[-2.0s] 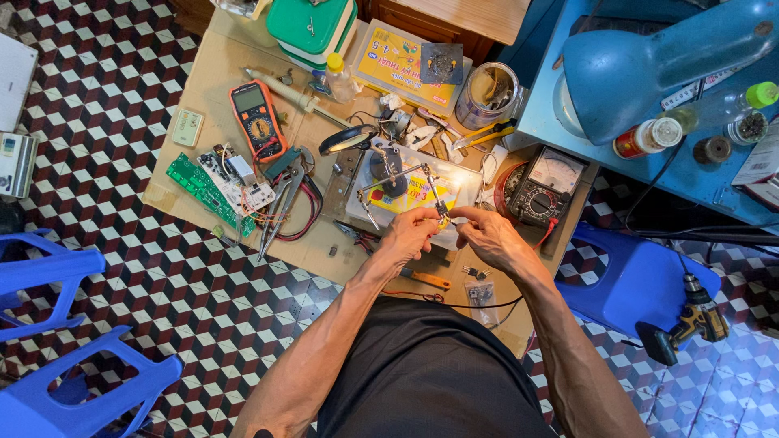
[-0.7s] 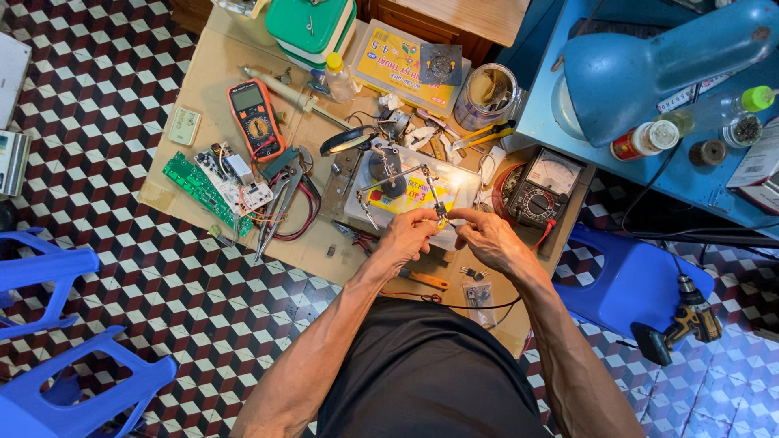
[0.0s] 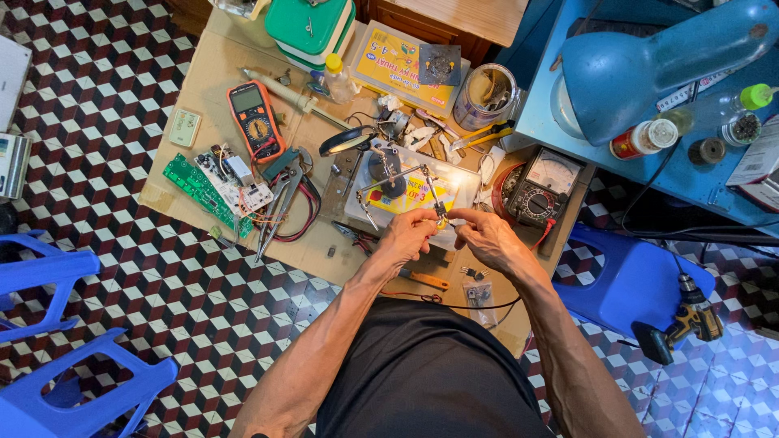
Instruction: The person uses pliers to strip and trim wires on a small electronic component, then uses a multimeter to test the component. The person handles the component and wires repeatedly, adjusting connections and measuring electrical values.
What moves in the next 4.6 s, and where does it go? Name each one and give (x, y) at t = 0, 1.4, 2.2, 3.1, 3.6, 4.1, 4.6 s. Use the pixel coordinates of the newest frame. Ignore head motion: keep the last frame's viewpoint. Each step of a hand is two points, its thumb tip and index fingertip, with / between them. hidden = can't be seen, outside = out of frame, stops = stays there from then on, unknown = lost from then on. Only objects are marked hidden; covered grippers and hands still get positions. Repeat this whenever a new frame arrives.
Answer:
red multimeter probe: (426, 227) (426, 229) (425, 231) (421, 245) (446, 246) (473, 245) (477, 226)
black multimeter probe: (463, 227) (459, 230) (459, 230) (471, 226) (434, 261) (425, 249) (411, 235)
left hand: (433, 224)/(438, 217) (437, 221)/(440, 223) (437, 221)/(436, 218) (425, 224)/(430, 227) (424, 239)/(429, 230) (393, 218)/(409, 213) (418, 226)/(422, 220)
right hand: (465, 227)/(450, 215) (463, 228)/(448, 215) (461, 228)/(446, 215) (467, 234)/(465, 223) (441, 260)/(437, 257) (468, 254)/(444, 247) (477, 222)/(466, 221)

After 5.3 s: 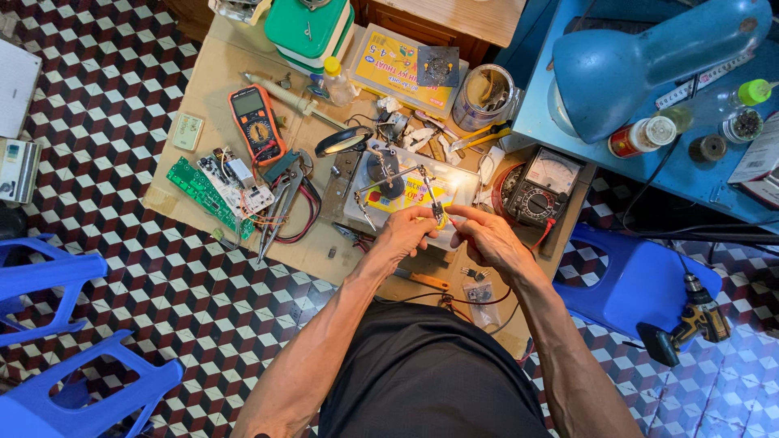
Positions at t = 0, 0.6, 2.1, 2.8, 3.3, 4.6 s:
red multimeter probe: (460, 226) (461, 229) (459, 227) (459, 203) (461, 210) (475, 271)
black multimeter probe: (424, 226) (425, 227) (418, 227) (438, 164) (432, 148) (442, 225)
left hand: (435, 223)/(438, 220) (432, 222)/(436, 218) (431, 219)/(436, 218) (427, 186)/(425, 191) (424, 183)/(423, 192) (412, 259)/(415, 268)
right hand: (463, 227)/(448, 210) (459, 231)/(447, 222) (459, 226)/(448, 220) (441, 201)/(436, 209) (445, 212)/(440, 217) (465, 273)/(473, 273)

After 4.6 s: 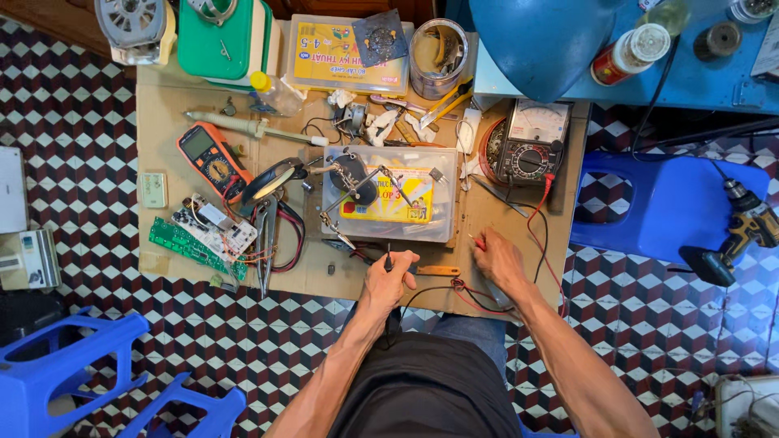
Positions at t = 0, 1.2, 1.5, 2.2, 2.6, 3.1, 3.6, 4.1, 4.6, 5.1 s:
red and black needle-nose pliers: (355, 252) (355, 252) (332, 263) (410, 330) (461, 323) (494, 297) (498, 296) (455, 267) (481, 270) (477, 273)
red multimeter probe: (481, 245) (457, 260) stops
black multimeter probe: (388, 262) (306, 284) (292, 298) (265, 252) stops
small black three-legged component: (331, 269) (331, 269) (331, 269) (331, 269) (322, 281) (281, 235) (293, 203) (408, 239) (433, 221) (438, 224)
left hand: (407, 256)/(414, 262) (303, 260)/(308, 260) (296, 261)/(297, 262) (313, 276)/(311, 267) (339, 274)/(326, 274) (300, 233)/(292, 228) (311, 203)/(303, 195) (407, 229)/(416, 211) (432, 222)/(429, 194) (429, 220)/(431, 192)
right hand: (474, 245)/(483, 242) (368, 279)/(355, 261) (376, 280)/(360, 258) (461, 332)/(432, 289) (474, 325)/(499, 350) (506, 298)/(505, 303) (504, 304)/(505, 309) (466, 264)/(464, 246) (482, 260)/(477, 236) (477, 260)/(469, 234)

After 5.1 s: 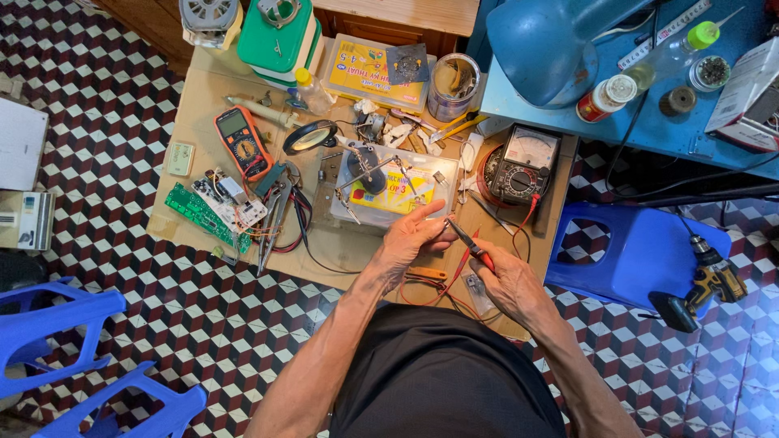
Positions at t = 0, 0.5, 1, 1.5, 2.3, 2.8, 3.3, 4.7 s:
red and black needle-nose pliers: (476, 249) (469, 246) (464, 244) (464, 249) (456, 248) (457, 250) (453, 250) (445, 238)
small black three-legged component: (447, 217) (441, 214) (441, 217) (420, 196) (419, 207) (422, 209) (420, 208) (411, 183)
left hand: (438, 221)/(443, 203) (436, 221)/(438, 205) (440, 223)/(446, 220) (414, 199)/(422, 195) (422, 200)/(429, 195) (425, 201)/(430, 196) (424, 200)/(428, 196) (408, 194)/(415, 177)
right hand: (475, 262)/(471, 241) (466, 257)/(467, 246) (459, 258)/(464, 252) (458, 260)/(453, 262) (451, 250)/(458, 273) (454, 249)/(453, 271) (452, 250)/(446, 269) (454, 246)/(430, 258)

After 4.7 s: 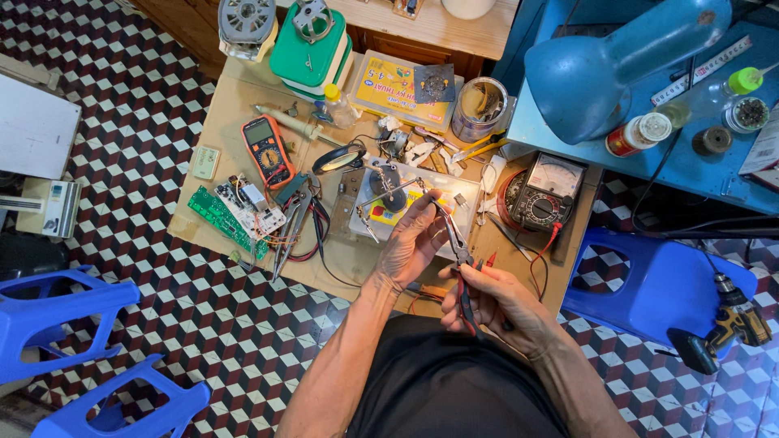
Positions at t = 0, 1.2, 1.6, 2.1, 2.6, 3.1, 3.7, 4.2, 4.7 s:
small black three-legged component: (435, 202) (439, 203) (447, 206) (447, 216) stops
left hand: (427, 210)/(435, 194) (432, 214)/(446, 199) (435, 213)/(448, 203) (445, 213)/(445, 207) stops
right hand: (471, 266)/(445, 276) (470, 266)/(450, 284) (483, 270)/(452, 281) (468, 275)/(471, 279) (467, 273)/(471, 273) (466, 272)/(472, 272) (463, 274)/(470, 275) stops

